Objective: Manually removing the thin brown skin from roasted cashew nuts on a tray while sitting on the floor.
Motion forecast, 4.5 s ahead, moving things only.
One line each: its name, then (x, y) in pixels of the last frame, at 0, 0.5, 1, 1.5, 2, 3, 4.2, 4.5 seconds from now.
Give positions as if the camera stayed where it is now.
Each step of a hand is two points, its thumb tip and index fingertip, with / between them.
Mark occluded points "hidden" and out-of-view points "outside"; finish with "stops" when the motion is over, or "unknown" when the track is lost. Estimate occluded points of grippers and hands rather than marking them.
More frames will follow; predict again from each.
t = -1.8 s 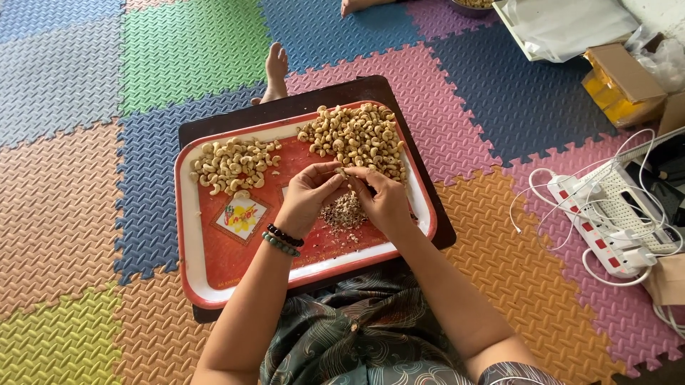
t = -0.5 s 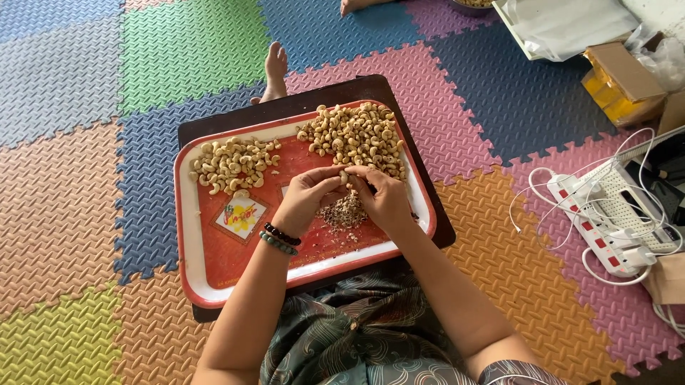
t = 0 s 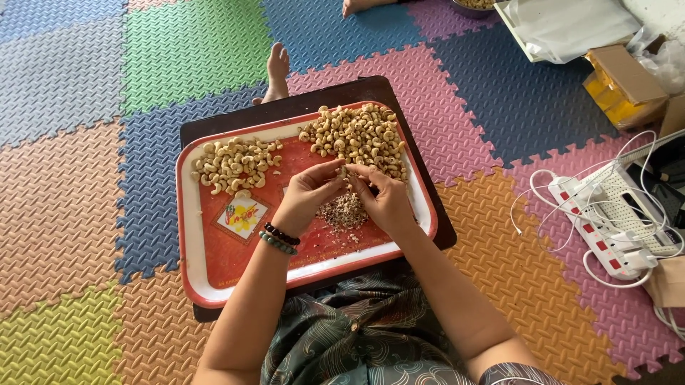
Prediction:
right hand: (346, 176)/(344, 162) (351, 176)/(346, 162) (349, 181)/(345, 172) (352, 179)/(348, 170) (351, 179)/(349, 169) (352, 177)/(348, 169) (343, 187)/(339, 179) (350, 179)/(346, 173)

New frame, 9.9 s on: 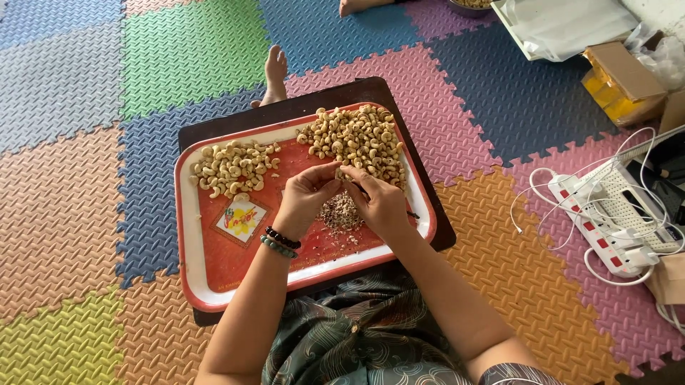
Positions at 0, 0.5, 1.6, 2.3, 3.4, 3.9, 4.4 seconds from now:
left hand: (337, 183)/(335, 164) (336, 185)/(335, 168) (324, 170)/(336, 170) (332, 178)/(335, 166) (337, 178)/(334, 167) stops

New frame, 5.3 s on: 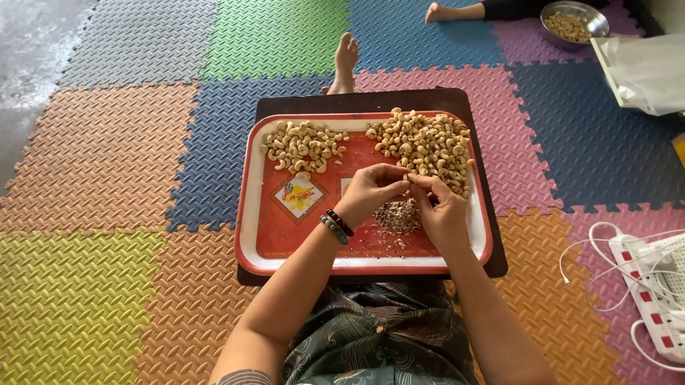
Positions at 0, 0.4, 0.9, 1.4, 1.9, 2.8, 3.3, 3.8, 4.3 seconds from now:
left hand: (406, 183)/(404, 170) (394, 175)/(393, 161) (397, 176)/(394, 166) (398, 177)/(395, 166) (399, 180)/(398, 167) (398, 176)/(401, 162) (395, 176)/(401, 166) (400, 180)/(404, 167) (400, 183)/(400, 170)

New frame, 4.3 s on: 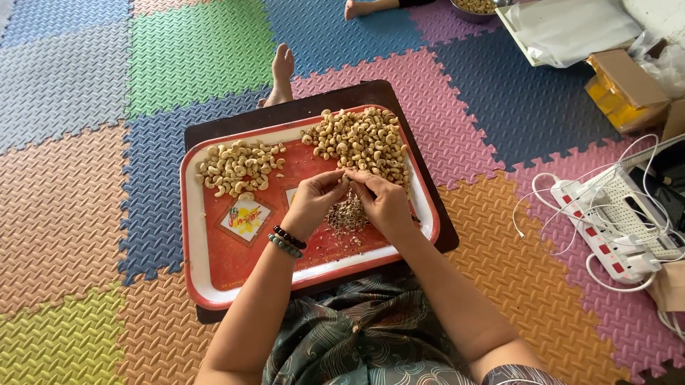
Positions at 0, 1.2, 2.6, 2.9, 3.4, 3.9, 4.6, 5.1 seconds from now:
small dark-handled peeling knife: (370, 192) (372, 192) (371, 193) (380, 198) (385, 198) (385, 196) (376, 192) (377, 194)
cashew nut: hidden hidden hidden hidden hidden (315, 149) (351, 174) (352, 178)
left hand: (345, 184)/(344, 170) (345, 182)/(345, 170) (342, 178)/(345, 174) (345, 179)/(346, 178) (282, 154)/(272, 136) (319, 161)/(320, 154) (344, 181)/(345, 166) (345, 181)/(347, 174)
right hand: (348, 182)/(345, 173) (350, 185)/(348, 170) (349, 182)/(347, 169) (357, 187)/(349, 173) (366, 179)/(359, 169) (363, 183)/(357, 168) (357, 183)/(353, 167) (354, 185)/(352, 170)

